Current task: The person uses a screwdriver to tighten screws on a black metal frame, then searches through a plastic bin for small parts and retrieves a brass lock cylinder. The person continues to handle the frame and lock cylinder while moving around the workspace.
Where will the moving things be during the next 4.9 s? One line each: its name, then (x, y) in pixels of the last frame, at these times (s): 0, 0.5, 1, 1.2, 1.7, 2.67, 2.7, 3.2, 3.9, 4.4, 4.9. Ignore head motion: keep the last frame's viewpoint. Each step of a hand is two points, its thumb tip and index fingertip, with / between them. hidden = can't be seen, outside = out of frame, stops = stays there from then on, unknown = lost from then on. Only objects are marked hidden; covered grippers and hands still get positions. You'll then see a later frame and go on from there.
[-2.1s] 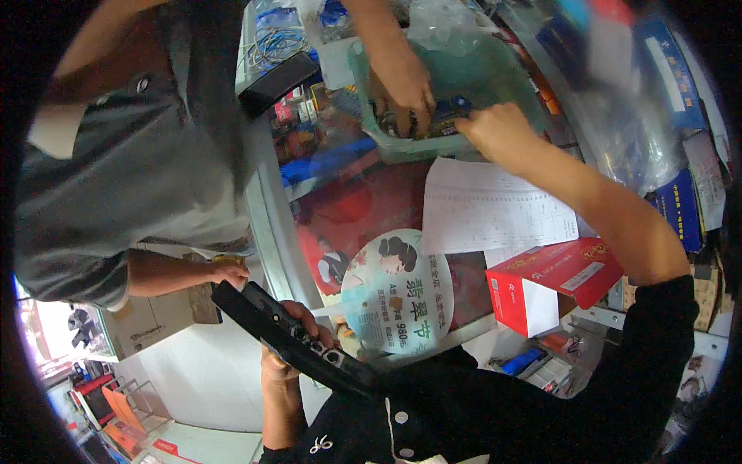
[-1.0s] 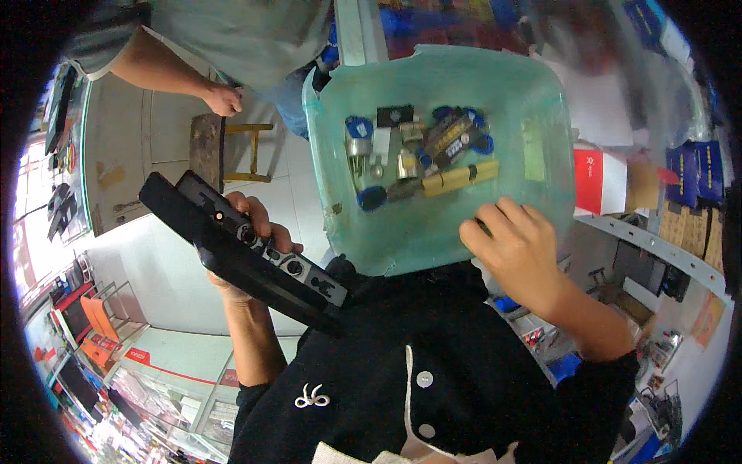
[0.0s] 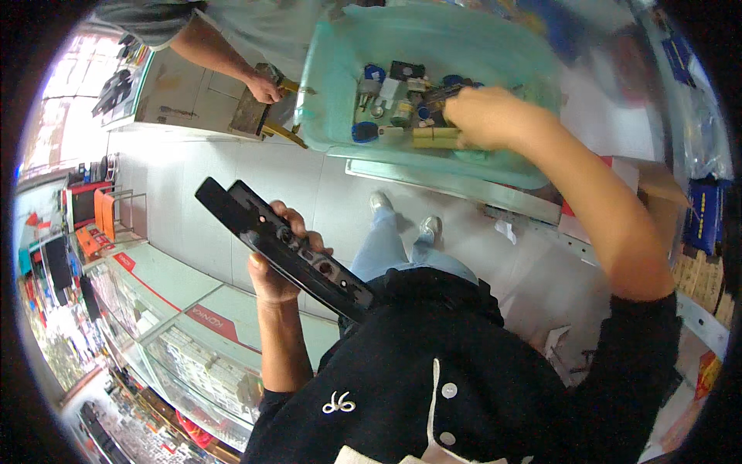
black metal door handle frame: (285, 251) (243, 240) (243, 205) (242, 216) (252, 233) (250, 234) (249, 236) (243, 243) (244, 236) stops
brass lock cylinder: (439, 137) (489, 62) (541, 84) (532, 71) (558, 88) (553, 86) (543, 79) (470, 23) (516, 42) (503, 48) (498, 47)
left hand: (248, 261)/(279, 204) (215, 244)/(241, 201) (208, 201)/(243, 167) (210, 216)/(241, 180) (223, 232)/(247, 191) (219, 243)/(248, 197) (218, 245)/(248, 198) (215, 253)/(241, 206) (215, 240)/(247, 198) stops
right hand: (467, 143)/(465, 124) (506, 92)/(505, 76) (543, 95)/(529, 77) (529, 87)/(523, 66) (567, 106)/(535, 68) (547, 82)/(490, 39) (530, 82)/(486, 33) (472, 0)/outside (533, 5)/outside (530, 4)/outside (524, 2)/outside

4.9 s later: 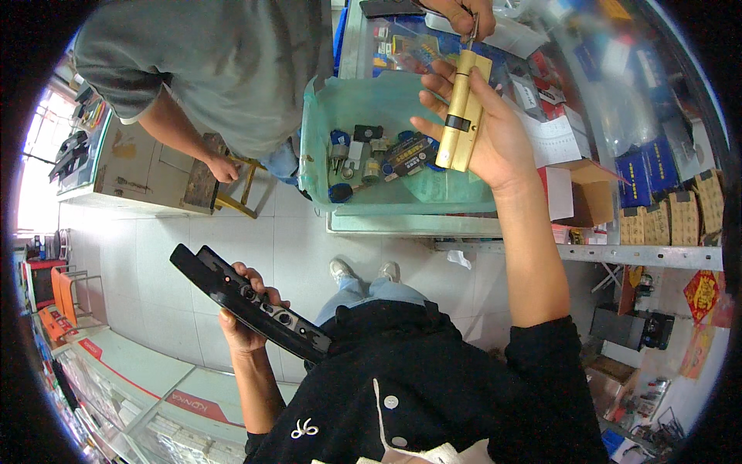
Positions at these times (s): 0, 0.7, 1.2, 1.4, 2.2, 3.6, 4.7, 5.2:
black metal door handle frame: (250, 302) (255, 304) (256, 302) (257, 302) (259, 296) (254, 298) (274, 309) (270, 310)
brass lock cylinder: (464, 111) (467, 121) (473, 127) (473, 126) (472, 86) (429, 83) (444, 92) (431, 35)
left hand: (223, 312)/(242, 266) (227, 310)/(246, 267) (227, 310)/(248, 264) (228, 310)/(249, 265) (232, 309)/(255, 265) (257, 328)/(255, 264) (267, 329)/(252, 274) (265, 337)/(253, 277)
right hand: (480, 72)/(436, 64) (484, 80)/(441, 78) (484, 85)/(441, 89) (485, 87)/(444, 88) (451, 40)/(444, 57) (420, 35)/(401, 51) (450, 53)/(417, 54) (448, 68)/(412, 76)

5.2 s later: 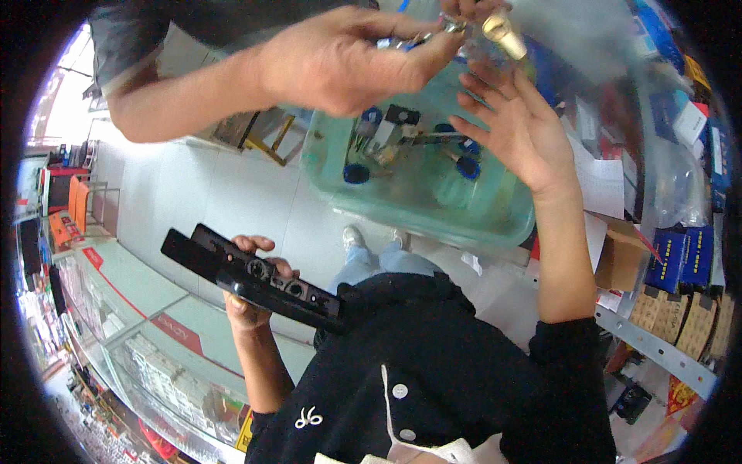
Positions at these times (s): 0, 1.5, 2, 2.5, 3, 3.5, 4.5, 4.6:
black metal door handle frame: (253, 278) (235, 264) (238, 256) (233, 266) (235, 270) (234, 275) (232, 268) (231, 269)
bunch of small silver locks: hidden (514, 129) (544, 123) (522, 107) (462, 126) (417, 133) (465, 134) (475, 129)
left hand: (239, 306)/(246, 240) (206, 264)/(223, 219) (211, 251)/(227, 211) (202, 275)/(220, 226) (200, 280)/(223, 227) (206, 269)/(223, 237) (199, 254)/(222, 223) (205, 259)/(222, 227)
right hand: (511, 72)/(467, 69) (520, 126)/(494, 111) (561, 123)/(527, 82) (553, 107)/(518, 64) (455, 135)/(452, 121) (422, 144)/(422, 131) (484, 116)/(467, 114) (514, 102)/(477, 94)

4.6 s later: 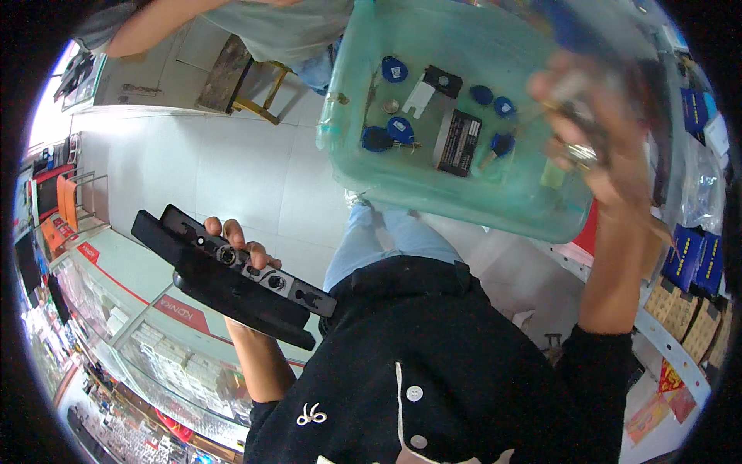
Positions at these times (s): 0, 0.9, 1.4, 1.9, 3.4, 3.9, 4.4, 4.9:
black metal door handle frame: (232, 276) (269, 277) (272, 334) (245, 370) outside outside (426, 441) (444, 456)
green plastic bin: (458, 118) (464, 125) (386, 236) (280, 318) (191, 428) (206, 446) stops
bunch of small silver locks: (576, 122) (583, 262) (569, 340) (416, 413) (181, 423) (223, 452) (350, 462) outside
left hand: (198, 269)/(213, 226) (230, 260)/(253, 218) (237, 357)/(245, 288) (229, 386)/(229, 334) outside outside (444, 450)/(440, 438) (460, 460)/(449, 454)
right hand: (610, 93)/(555, 65) (561, 259)/(572, 222) (547, 320)/(538, 306) (414, 385)/(370, 391) (186, 423)/(181, 425) (224, 458)/(232, 457) outside outside

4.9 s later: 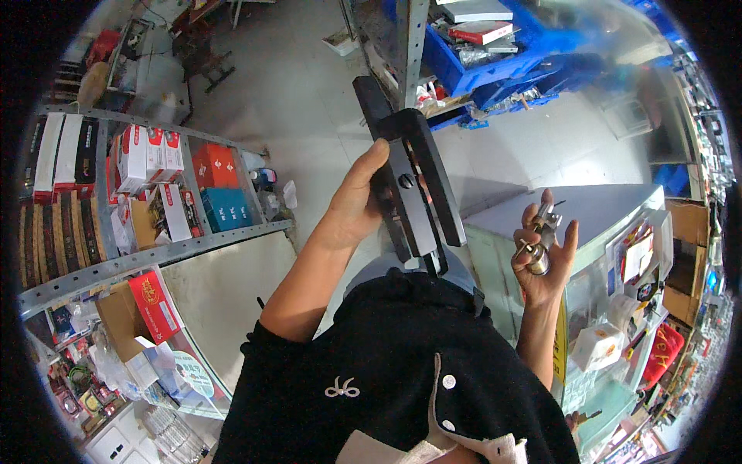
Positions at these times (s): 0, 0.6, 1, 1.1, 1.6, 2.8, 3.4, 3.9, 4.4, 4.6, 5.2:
black metal door handle frame: (409, 176) (437, 124) (265, 86) (236, 86) (200, 52) (87, 181) (37, 247) (31, 252) (36, 271) stops
bunch of small silver locks: (540, 239) (462, 142) (253, 87) (226, 82) hidden hidden (75, 208) (74, 230) stops
left hand: (384, 139)/(413, 144) (423, 95)/(418, 91) (223, 75)/(236, 68) (196, 76)/(211, 69) (180, 46)/(185, 52) (83, 174)/(84, 177) (38, 249)/(41, 250) (35, 279)/(38, 283) (42, 299)/(44, 303) (44, 304)/(45, 308) (40, 283)/(40, 289)
right hand: (575, 222)/(546, 198) (453, 146)/(454, 131) (247, 95)/(254, 84) (218, 90)/(226, 81) (189, 52)/(194, 52) (81, 172)/(84, 175) (72, 215)/(76, 216) (73, 235)/(76, 238) stops

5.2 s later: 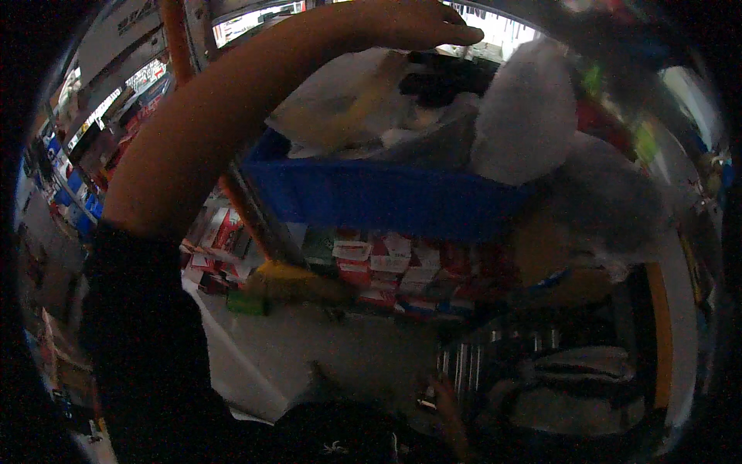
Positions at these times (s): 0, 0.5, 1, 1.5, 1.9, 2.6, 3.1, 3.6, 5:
bunch of small silver locks: (428, 397) (259, 345) (140, 301) (105, 284) (88, 272) (88, 283) (78, 288) (83, 271) (46, 263)
white long-handled dustpan: (133, 311) (133, 311) (133, 311) (133, 311) (133, 311) (134, 313) (124, 316) (127, 287) hidden
left hand: (462, 53)/(452, 34) (133, 305)/(141, 302) (124, 321)/(130, 321) (166, 405)/(173, 409) (111, 382)/(115, 387) (98, 270)/(99, 268) (71, 276)/(73, 281) (84, 260)/(86, 265) (66, 324)/(67, 327)
right hand: (428, 376)/(430, 366) (253, 336)/(253, 333) (136, 282)/(131, 291) (101, 277)/(102, 285) (85, 268)/(87, 271) (89, 275)/(91, 276) (81, 281)/(81, 282) (85, 265)/(86, 267) (45, 259)/(44, 263)

